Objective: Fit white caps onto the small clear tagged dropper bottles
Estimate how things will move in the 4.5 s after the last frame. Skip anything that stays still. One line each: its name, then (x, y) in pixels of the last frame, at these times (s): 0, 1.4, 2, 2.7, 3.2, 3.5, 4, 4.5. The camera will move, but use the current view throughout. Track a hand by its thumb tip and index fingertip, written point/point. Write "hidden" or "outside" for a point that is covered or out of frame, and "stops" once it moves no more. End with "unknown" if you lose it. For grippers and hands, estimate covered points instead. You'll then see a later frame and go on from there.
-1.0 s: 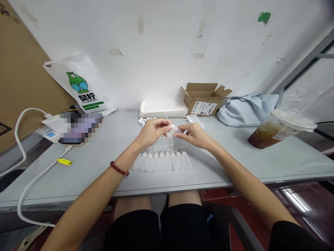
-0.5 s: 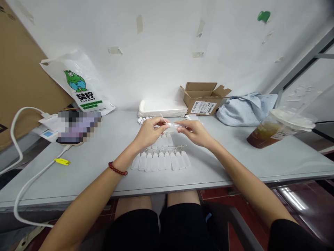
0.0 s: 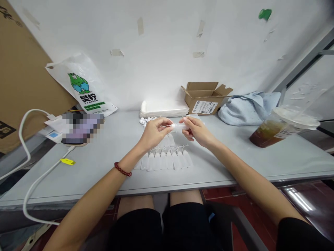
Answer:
left hand: (175, 127)/(174, 126) (178, 131)/(174, 132) (176, 129)/(173, 128) (176, 128)/(174, 131) (174, 122)/(167, 135) (176, 128)/(173, 130) (175, 122)/(172, 135) (176, 130)/(172, 135)
right hand: (182, 117)/(181, 123) (180, 119)/(180, 127) (178, 124)/(179, 128) (179, 124)/(180, 130) (180, 125)/(180, 125) (182, 121)/(183, 128) (180, 125)/(178, 126) (181, 121)/(190, 129)

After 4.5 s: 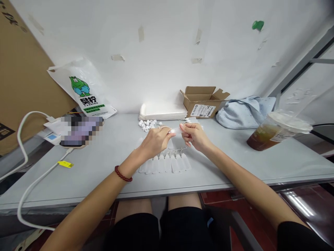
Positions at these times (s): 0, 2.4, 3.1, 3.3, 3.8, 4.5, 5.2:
small clear dropper bottle: (186, 162) (186, 162) (186, 159) (186, 151) (167, 121) (165, 126) (164, 126)
right hand: (178, 124)/(188, 132) (225, 169)/(216, 174) (187, 160)/(197, 168) (186, 153)/(196, 159) (164, 122)/(167, 122) (168, 126)/(168, 125) (167, 127)/(167, 125)

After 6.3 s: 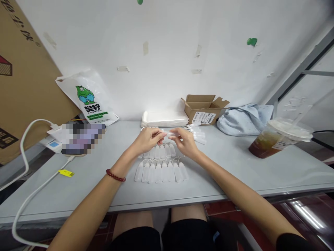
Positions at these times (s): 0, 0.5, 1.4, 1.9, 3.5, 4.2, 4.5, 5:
small clear dropper bottle: (170, 135) (170, 134) (190, 122) (197, 124) hidden hidden hidden hidden
small clear dropper bottle: (173, 151) (173, 151) (173, 151) (173, 151) (173, 151) (170, 138) (170, 140) (170, 136)
small white cap: (165, 135) (165, 134) (187, 122) (192, 124) hidden hidden hidden hidden
small white cap: hidden hidden hidden hidden hidden (161, 130) (166, 134) (166, 132)
left hand: (167, 133)/(164, 141) (166, 131)/(165, 140) (154, 129)/(154, 130) (147, 135)/(149, 134) (149, 138)/(150, 140) (161, 130)/(160, 129) (165, 132)/(165, 131) (166, 132)/(165, 131)
right hand: (170, 136)/(169, 134) (169, 135)/(168, 134) (188, 121)/(186, 124) (199, 125)/(195, 123) (174, 149)/(182, 150) (170, 142)/(177, 145) (171, 146)/(179, 147) (171, 136)/(173, 145)

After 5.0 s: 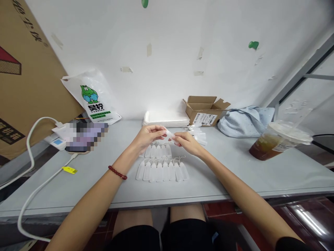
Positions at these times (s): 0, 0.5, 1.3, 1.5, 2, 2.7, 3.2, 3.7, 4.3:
small clear dropper bottle: (172, 136) (172, 135) (172, 135) (173, 135) (173, 136) (171, 133) (173, 134) (195, 121) (197, 126)
small white cap: (167, 132) (167, 134) (168, 135) (168, 134) (169, 136) (167, 134) (169, 136) (190, 119) (193, 126)
left hand: (168, 132)/(167, 131) (170, 133)/(166, 133) (172, 132)/(169, 141) (172, 137)/(170, 140) (174, 138)/(168, 145) (172, 129)/(169, 142) (174, 138)/(168, 141) (147, 130)/(150, 133) (149, 135)/(154, 134)
right hand: (172, 136)/(174, 145) (175, 131)/(176, 137) (175, 129)/(181, 137) (175, 128)/(183, 136) (176, 128)/(182, 136) (174, 131)/(171, 131) (177, 128)/(175, 134) (194, 118)/(192, 121) (200, 128)/(197, 125)

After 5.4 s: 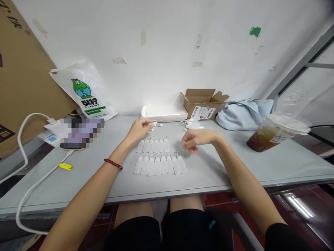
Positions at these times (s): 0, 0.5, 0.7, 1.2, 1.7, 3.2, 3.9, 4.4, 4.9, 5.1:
small clear dropper bottle: (182, 165) (183, 166) (184, 161) (175, 132) (170, 132) (171, 129) stops
small white cap: (152, 124) (158, 125) (158, 126) (164, 126) stops
left hand: (155, 125)/(154, 124) (160, 129)/(160, 126) (161, 130)/(160, 128) (168, 126)/(163, 126) (168, 124)/(164, 123) (166, 125)/(163, 122) (167, 123)/(165, 126) (170, 126)/(168, 133) (170, 130)/(169, 129) (170, 125)/(169, 131)
right hand: (183, 149)/(189, 151) (177, 167)/(192, 165) (180, 165)/(193, 164) (171, 132)/(179, 137) (170, 135)/(174, 139) (171, 122)/(172, 133) (173, 121)/(176, 132) (174, 119)/(172, 128) (174, 119)/(173, 128) (173, 124)/(171, 124)

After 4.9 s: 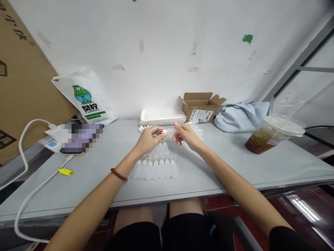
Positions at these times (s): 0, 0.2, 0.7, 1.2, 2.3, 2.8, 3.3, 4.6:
small clear dropper bottle: (170, 132) (169, 130) (169, 130) (170, 129) (169, 133) (191, 121) (193, 123) hidden
small clear dropper bottle: (174, 169) (174, 169) (174, 169) (174, 169) (174, 169) (174, 169) (174, 169) (181, 159)
small white cap: (165, 132) (164, 130) (164, 131) (165, 130) (165, 133) (187, 121) (188, 123) hidden
left hand: (169, 134)/(168, 133) (169, 129)/(167, 134) (167, 127)/(165, 137) (168, 130)/(167, 137) (166, 132)/(164, 139) (144, 131)/(147, 132) (149, 133)/(154, 133) (158, 133)/(156, 133)
right hand: (172, 123)/(172, 132) (171, 127)/(170, 128) (171, 130)/(170, 129) (173, 129)/(171, 128) (170, 129)/(173, 136) (194, 120)/(192, 118) (196, 123)/(195, 121) (180, 160)/(189, 162)

